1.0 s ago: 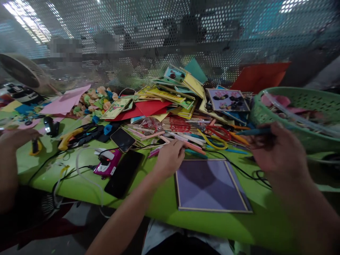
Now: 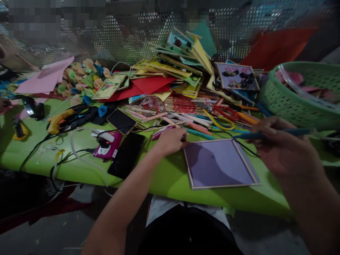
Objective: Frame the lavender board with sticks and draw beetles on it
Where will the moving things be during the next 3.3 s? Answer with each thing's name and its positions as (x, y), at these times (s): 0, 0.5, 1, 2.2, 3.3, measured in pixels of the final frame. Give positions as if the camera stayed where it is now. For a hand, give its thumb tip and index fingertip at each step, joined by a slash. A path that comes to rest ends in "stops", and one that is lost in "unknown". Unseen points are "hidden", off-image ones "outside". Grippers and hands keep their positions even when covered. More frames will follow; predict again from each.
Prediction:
dark blue-teal marker: (271, 133) (223, 148) (228, 146) (224, 153) (223, 155)
right hand: (258, 131)/(261, 129) (217, 146)/(212, 144) (228, 144)/(218, 142) (210, 152)/(215, 153) (208, 153)/(214, 156)

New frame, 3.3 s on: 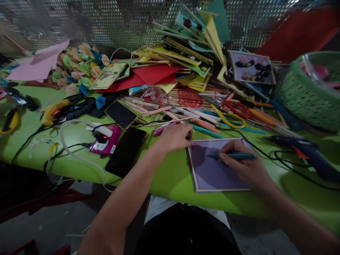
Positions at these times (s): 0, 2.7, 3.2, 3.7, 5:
dark blue-teal marker: (233, 156) (231, 153) (234, 151) hidden (169, 111)
left hand: (194, 143)/(189, 139) (215, 148)/(221, 138) (215, 147)/(223, 138) (232, 155)/(230, 150) (199, 124)/(199, 115)

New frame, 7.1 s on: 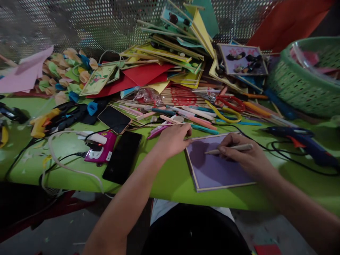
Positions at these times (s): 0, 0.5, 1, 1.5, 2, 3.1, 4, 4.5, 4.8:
beige marker: (231, 149) (230, 147) (249, 137) (222, 135) (215, 141) (166, 103) (156, 110) (150, 114) (150, 114)
teal marker: hidden hidden hidden hidden hidden hidden (203, 110) (244, 135) (254, 140)
left hand: (191, 140)/(190, 136) (190, 140)/(190, 137) (188, 134)/(197, 132) (206, 139)/(207, 131) (210, 141)/(207, 140) (216, 146)/(216, 137) (186, 117)/(187, 102) (216, 143)/(208, 141) (222, 149)/(215, 145)
right hand: (217, 145)/(222, 150) (217, 145)/(222, 150) (242, 135)/(241, 134) (243, 133)/(240, 133) (228, 143)/(224, 142) (172, 104)/(171, 105) (204, 113)/(202, 111) (236, 138)/(223, 133) (235, 137)/(227, 141)

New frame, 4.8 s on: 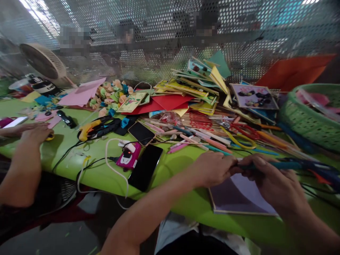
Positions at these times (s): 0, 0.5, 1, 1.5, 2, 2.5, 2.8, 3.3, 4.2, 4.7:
teal marker: (271, 165) (275, 162) (284, 159) (252, 168) (246, 169) (248, 172) (248, 172) (249, 173) (249, 175) (251, 168)
left hand: (240, 171)/(233, 167) (249, 170)/(238, 167) (213, 152)/(216, 153) (209, 160)/(206, 156) stops
right hand: (252, 159)/(244, 163) (256, 153)/(250, 161) (279, 151)/(273, 154) (240, 163)/(242, 166) (233, 164)/(238, 169) (233, 167)/(238, 172) (234, 168)/(238, 174) (234, 169)/(239, 174) (234, 172)/(239, 177) (237, 163)/(240, 167)

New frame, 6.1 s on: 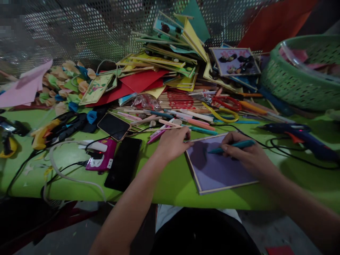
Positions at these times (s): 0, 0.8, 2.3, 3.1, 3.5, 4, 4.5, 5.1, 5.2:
right hand: (218, 144)/(224, 149) (220, 146)/(226, 151) (216, 145)/(220, 148) (214, 151)/(221, 154) (215, 153)/(222, 155) (218, 144)/(225, 148) (219, 146)/(226, 150) stops

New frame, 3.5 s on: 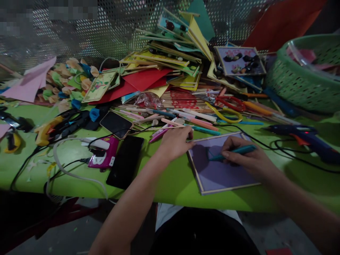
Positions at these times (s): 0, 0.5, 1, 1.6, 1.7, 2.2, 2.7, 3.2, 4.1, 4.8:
teal marker: (234, 152) (237, 147) (238, 149) (240, 150) (240, 149) (236, 149) (241, 146) (234, 146) (234, 150) (233, 150)
right hand: (218, 153)/(224, 156) (221, 144)/(228, 149) (222, 147)/(229, 151) (223, 148)/(231, 152) (224, 146)/(231, 150) (221, 144)/(227, 149) (225, 146)/(227, 144) (221, 143)/(227, 146) (218, 146)/(227, 150) (219, 146)/(227, 150)

